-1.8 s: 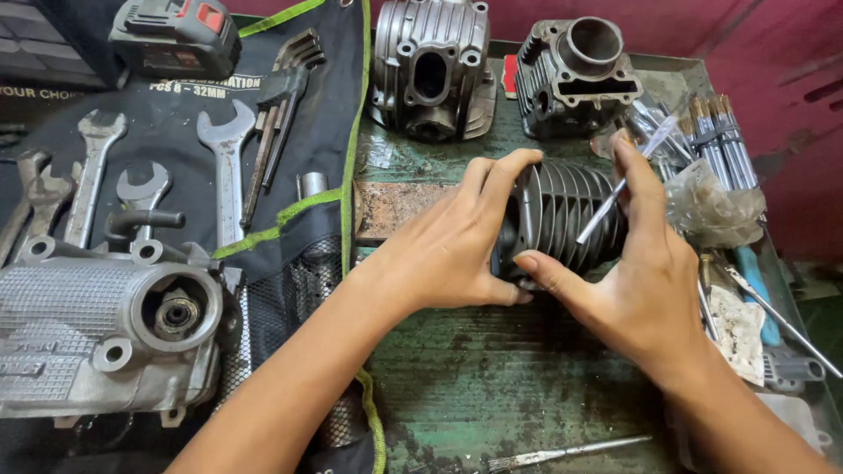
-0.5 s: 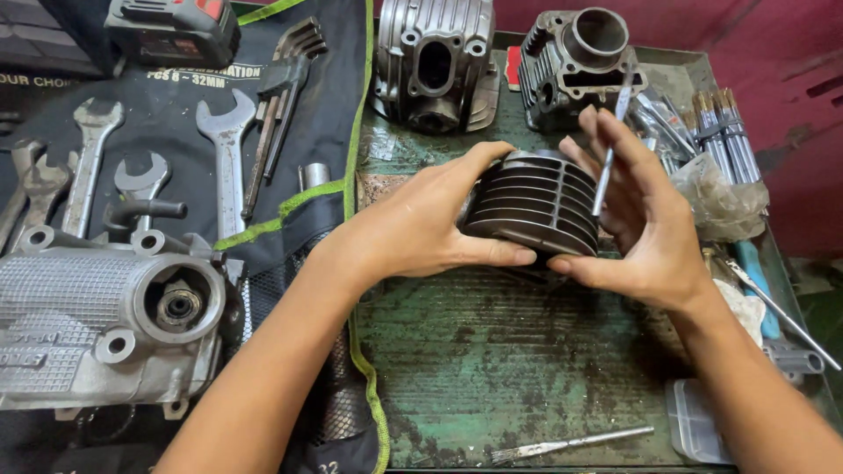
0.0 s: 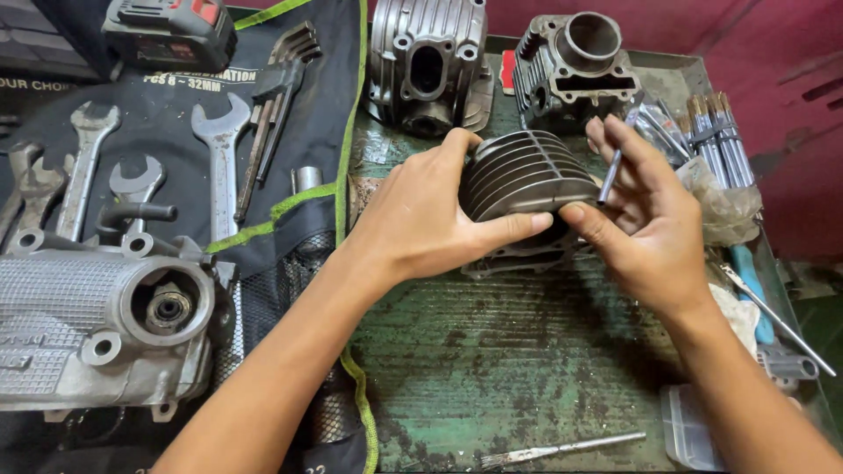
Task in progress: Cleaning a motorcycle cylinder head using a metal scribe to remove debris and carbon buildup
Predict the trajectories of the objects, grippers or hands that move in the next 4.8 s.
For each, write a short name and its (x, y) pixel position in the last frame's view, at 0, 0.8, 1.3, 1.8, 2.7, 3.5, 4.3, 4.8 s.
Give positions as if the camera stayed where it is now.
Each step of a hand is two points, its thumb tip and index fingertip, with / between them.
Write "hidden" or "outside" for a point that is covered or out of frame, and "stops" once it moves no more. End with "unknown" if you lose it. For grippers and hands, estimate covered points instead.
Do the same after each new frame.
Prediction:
thin silver-handled brush: (616, 161) (679, 156) (608, 249) (603, 240) (618, 270) (598, 283) (582, 273) (585, 271)
left hand: (546, 224)/(483, 168) (509, 281)/(500, 118) (500, 281)/(494, 116) (497, 276)/(493, 117) (497, 284)/(495, 119) (500, 290)/(495, 115) (486, 295)/(494, 116) (485, 296)/(496, 117)
right hand: (572, 210)/(612, 124) (653, 161)/(658, 121) (612, 259)/(601, 223) (607, 243)/(597, 215) (618, 261)/(602, 256) (587, 272)/(572, 281) (579, 282)/(551, 266) (584, 272)/(559, 263)

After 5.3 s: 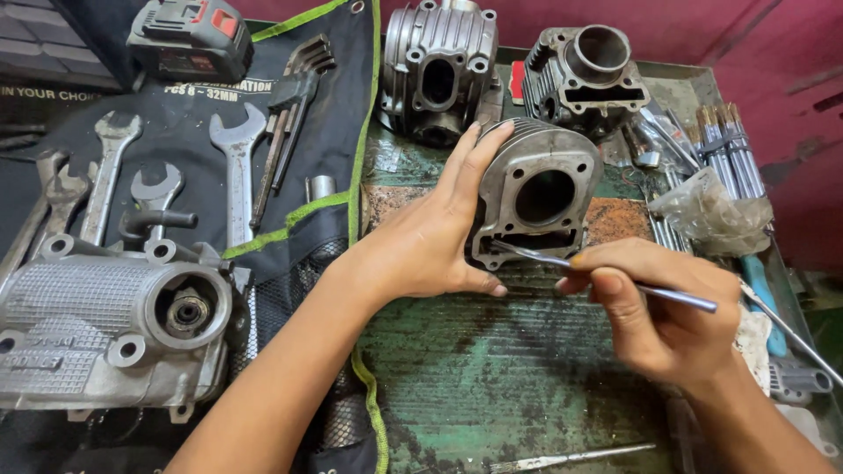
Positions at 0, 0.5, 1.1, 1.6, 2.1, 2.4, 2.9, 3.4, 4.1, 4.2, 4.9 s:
thin silver-handled brush: (603, 274) (623, 284) (617, 273) (671, 274) (641, 279) (655, 274) (681, 258) (654, 261) (670, 267) (694, 269) (681, 256)
left hand: (499, 302)/(505, 129) (500, 304)/(506, 130) (500, 305)/(503, 129) (503, 298)/(506, 127) (509, 293)/(502, 127) (509, 291)/(505, 127) (502, 285)/(505, 127) stops
right hand: (604, 275)/(576, 268) (613, 272)/(594, 280) (614, 270)/(592, 260) (657, 254)/(636, 270) (636, 275)/(608, 265) (652, 265)/(625, 253) (669, 234)/(654, 252) (637, 253)/(624, 257) (660, 244)/(645, 267) (690, 245)/(663, 263) (673, 235)/(661, 252)

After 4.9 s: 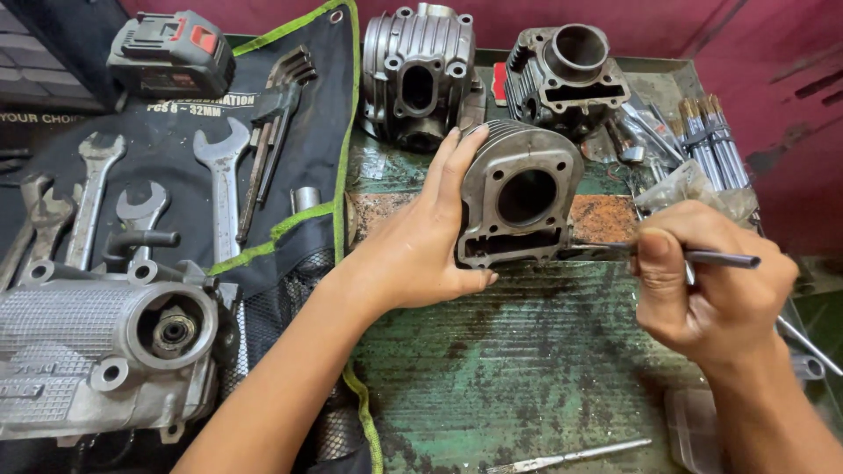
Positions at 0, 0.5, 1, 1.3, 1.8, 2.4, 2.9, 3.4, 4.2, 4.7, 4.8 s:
thin silver-handled brush: (661, 252) (705, 222) (699, 245) (690, 251) (674, 247) (648, 237) (618, 253) (597, 264) (599, 275) (620, 273) (634, 262)
right hand: (651, 231)/(643, 248) (710, 217)/(688, 202) (703, 220)/(674, 225) (693, 223)/(658, 230) (670, 226)/(646, 236) (649, 238)/(627, 222) (618, 257)/(594, 236) (582, 272)/(570, 256) (585, 284)/(573, 267) (612, 278)/(591, 265) (626, 263)/(606, 252)

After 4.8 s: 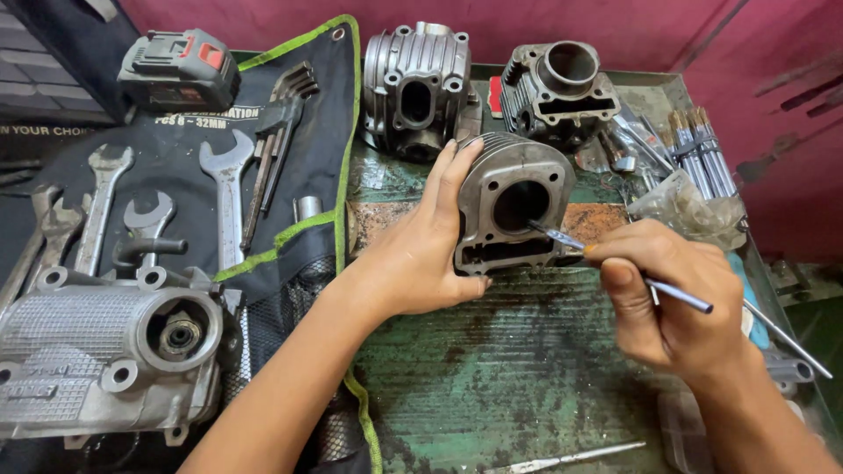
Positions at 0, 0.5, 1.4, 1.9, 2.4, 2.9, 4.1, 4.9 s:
thin silver-handled brush: (619, 266) (588, 262) (560, 281) (586, 257) (616, 250) (604, 264) (638, 253) (620, 250)
right hand: (611, 267)/(593, 257) (578, 272)/(565, 251) (542, 287)/(535, 265) (575, 265)/(562, 242) (603, 243)/(588, 238) (592, 258)/(585, 265) (643, 235)/(614, 235) (612, 238)/(595, 249)

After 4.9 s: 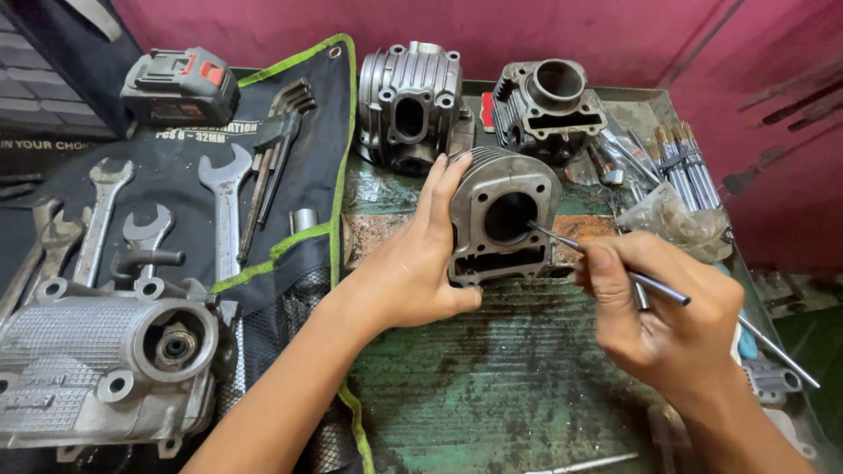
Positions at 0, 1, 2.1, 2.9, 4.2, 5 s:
thin silver-handled brush: (607, 261) (576, 270) (611, 266) (623, 270) (628, 245) (586, 267)
right hand: (600, 249)/(584, 260) (566, 277)/(552, 252) (608, 262)/(589, 260) (618, 262)/(598, 257) (623, 244)/(605, 232) (582, 274)/(558, 252)

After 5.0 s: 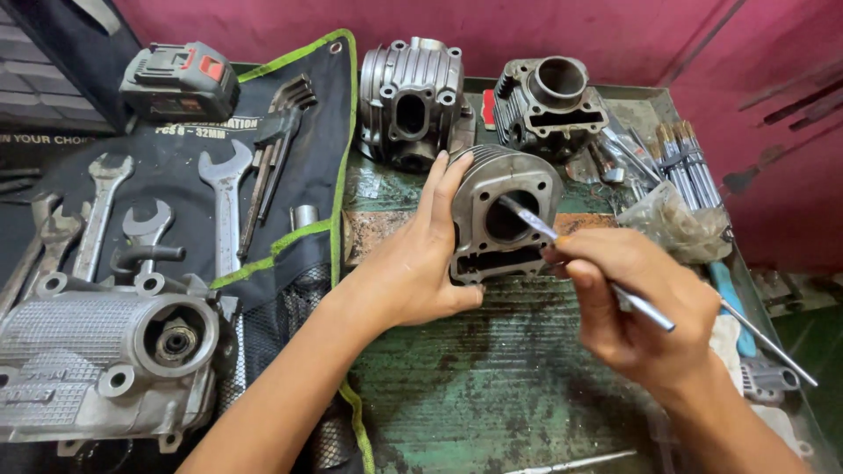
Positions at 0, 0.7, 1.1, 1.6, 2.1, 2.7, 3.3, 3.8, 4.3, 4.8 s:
thin silver-handled brush: (586, 263) (614, 256) (586, 263) (641, 257) (644, 235) (617, 269) (589, 271) (561, 288) (571, 272) (637, 258)
right hand: (582, 271)/(558, 249) (609, 239)/(593, 247) (584, 265)/(562, 249) (649, 234)/(614, 240) (650, 223)/(623, 219) (615, 260)/(595, 255) (576, 267)/(569, 266) (547, 296)/(535, 279) (564, 284)/(544, 263) (634, 243)/(609, 244)

